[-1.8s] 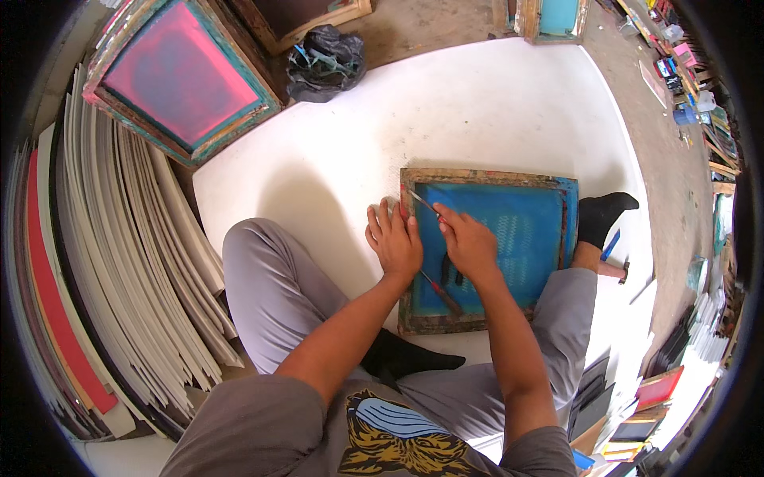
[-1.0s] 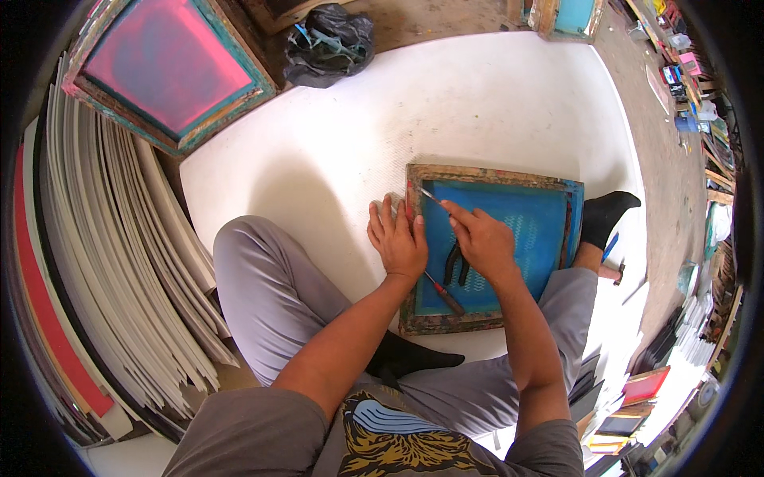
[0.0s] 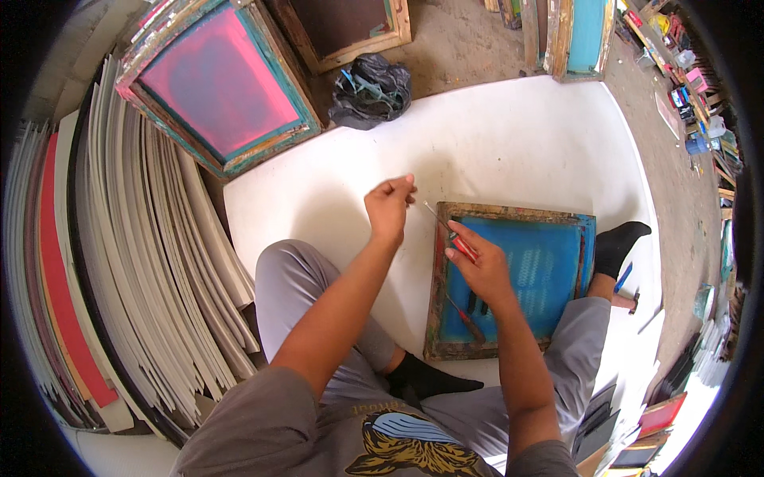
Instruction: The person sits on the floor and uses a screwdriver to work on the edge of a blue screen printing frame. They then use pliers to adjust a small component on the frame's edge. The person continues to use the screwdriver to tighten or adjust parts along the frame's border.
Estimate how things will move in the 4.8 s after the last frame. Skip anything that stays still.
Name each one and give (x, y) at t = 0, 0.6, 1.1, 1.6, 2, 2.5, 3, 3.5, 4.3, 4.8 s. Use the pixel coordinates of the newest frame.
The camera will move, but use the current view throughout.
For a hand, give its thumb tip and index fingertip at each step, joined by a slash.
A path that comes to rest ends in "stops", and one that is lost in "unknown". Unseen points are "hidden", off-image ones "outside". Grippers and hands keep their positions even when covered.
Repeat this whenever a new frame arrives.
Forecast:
red-handled screwdriver: (456, 240) (473, 242) (473, 246) (471, 248) (472, 246) (474, 241) (475, 242) (475, 241) (472, 250) (474, 244)
left hand: (410, 176)/(412, 183) (383, 139)/(377, 143) (448, 262)/(430, 242) stops
right hand: (452, 250)/(453, 223) (472, 249)/(477, 238) (476, 253)/(474, 239) (474, 254)/(470, 243) (474, 256)/(473, 245) (477, 248)/(471, 240) (478, 248)/(471, 238) (478, 246)/(471, 235) (468, 246)/(457, 240) (473, 253)/(470, 235)

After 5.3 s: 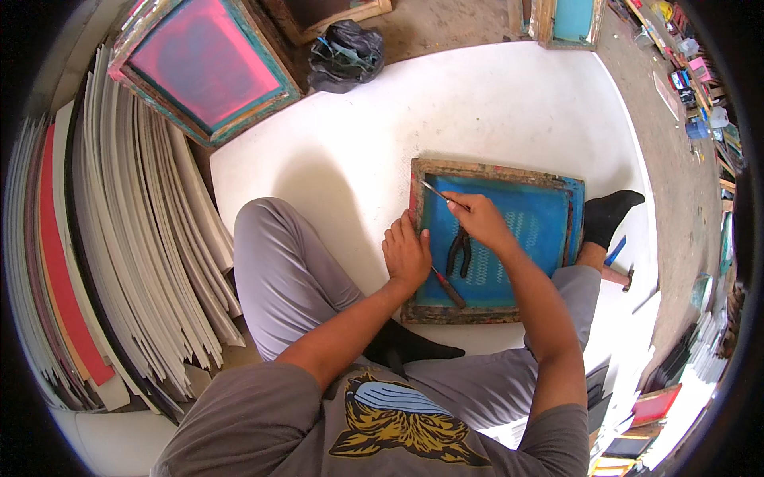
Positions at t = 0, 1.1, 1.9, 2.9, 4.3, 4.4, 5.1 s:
red-handled screwdriver: (451, 200) (453, 189) (472, 207) hidden (482, 243) stops
black pliers: (460, 249) (460, 249) (460, 249) (446, 221) (455, 185) (446, 192) (438, 206)
left hand: (426, 233)/(405, 211) (428, 231)/(407, 210) (428, 229)/(408, 208) (431, 207)/(422, 202) (443, 208)/(428, 201) (438, 210)/(426, 201) (429, 202)/(423, 199)
right hand: (451, 204)/(443, 194) (460, 196)/(452, 185) (475, 212)/(473, 198) (451, 222)/(461, 221) (460, 199)/(476, 194) (461, 208)/(473, 201) (452, 223)/(462, 211)

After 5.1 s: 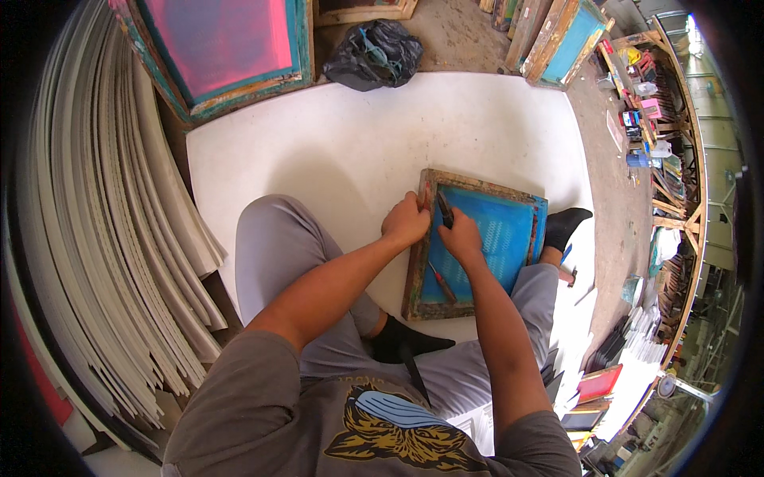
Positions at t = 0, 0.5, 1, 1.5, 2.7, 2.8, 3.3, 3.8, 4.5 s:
red-handled screwdriver: (474, 246) (474, 246) (474, 246) (474, 246) (474, 246) (474, 246) (474, 246) (474, 246) (492, 218)
black pliers: (446, 213) (429, 128) (405, 93) (470, 218) (476, 265) (478, 269) (486, 271) (481, 280) (497, 284)
blue screen printing frame: (476, 244) (475, 246) (475, 246) (475, 246) (464, 240) (465, 238) (463, 234) (466, 231) (475, 239)
left hand: (424, 208)/(415, 204) (404, 117)/(412, 119) (392, 64)/(393, 71) (419, 172)/(411, 161) (400, 188)/(383, 165) (400, 203)/(374, 183) (403, 243)/(379, 231) (422, 262)/(395, 251) (399, 210)/(388, 185)
right hand: (441, 228)/(448, 217) (424, 150)/(432, 144) (406, 109)/(407, 118) (459, 214)/(451, 214) (444, 261)/(455, 251) (443, 262)/(455, 254) (432, 250)/(444, 244) (440, 258)/(452, 248) (462, 228)/(477, 214)

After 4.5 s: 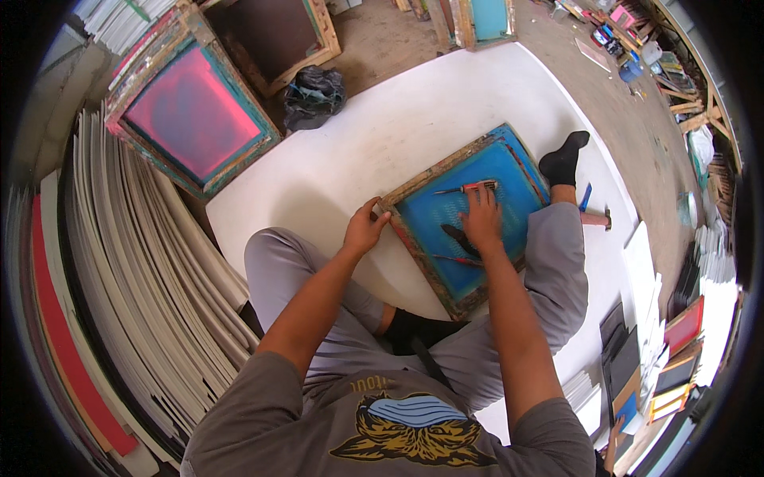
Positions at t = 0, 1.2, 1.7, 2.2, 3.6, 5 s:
red-handled screwdriver: (472, 187) (429, 240) (427, 242) (424, 243) (418, 239) (421, 237)
left hand: (390, 213)/(377, 196) (391, 216)/(389, 208) (388, 217)/(383, 216) (391, 216)/(390, 212) stops
right hand: (462, 211)/(469, 192) (430, 247)/(434, 227) (424, 248)/(426, 231) (420, 250)/(424, 234) (422, 250)/(422, 235) (422, 243)/(422, 232)

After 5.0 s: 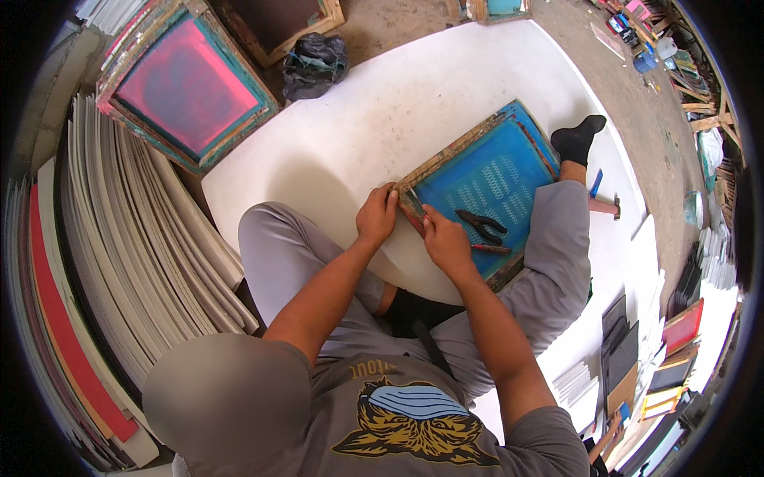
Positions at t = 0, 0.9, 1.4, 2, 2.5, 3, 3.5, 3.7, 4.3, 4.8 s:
red-handled screwdriver: (426, 215) (423, 222) (433, 209) (426, 210) (437, 211) (436, 206) (434, 207) (437, 208) (435, 219) (443, 203)
right hand: (426, 221)/(427, 208) (425, 218)/(424, 207) (434, 215)/(432, 203) (426, 220)/(428, 210) (438, 209)/(432, 200) (437, 211)/(437, 202) (433, 217)/(435, 209) (436, 209)/(434, 198) (436, 206)/(428, 201) (443, 206)/(441, 196)

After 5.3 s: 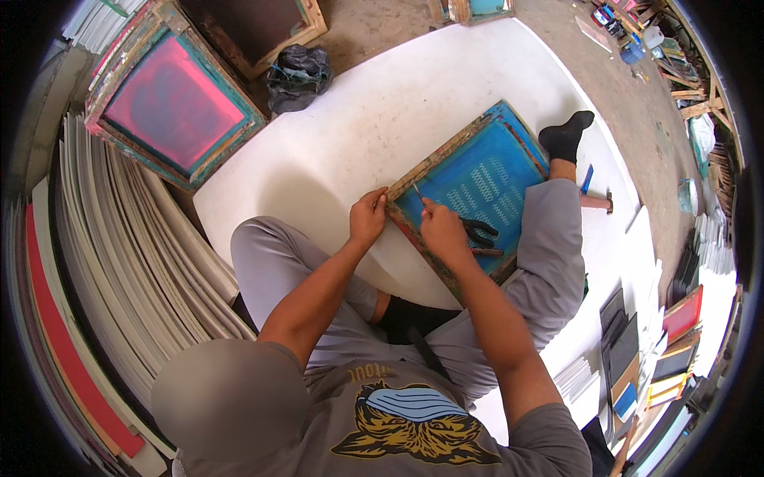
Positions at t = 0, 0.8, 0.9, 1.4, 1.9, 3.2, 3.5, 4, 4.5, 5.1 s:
red-handled screwdriver: (427, 207) (430, 212) (431, 217) (435, 203) (431, 204) (440, 199) (439, 199) (440, 200) (438, 200) (443, 196)
right hand: (425, 209)/(425, 199) (431, 209)/(425, 200) (434, 207)/(424, 203) (434, 211)/(436, 197) (430, 213)/(431, 202) (440, 203)/(438, 193) (439, 204)/(437, 195) (438, 201)/(434, 193) (438, 202)/(435, 190) (443, 199)/(442, 190)

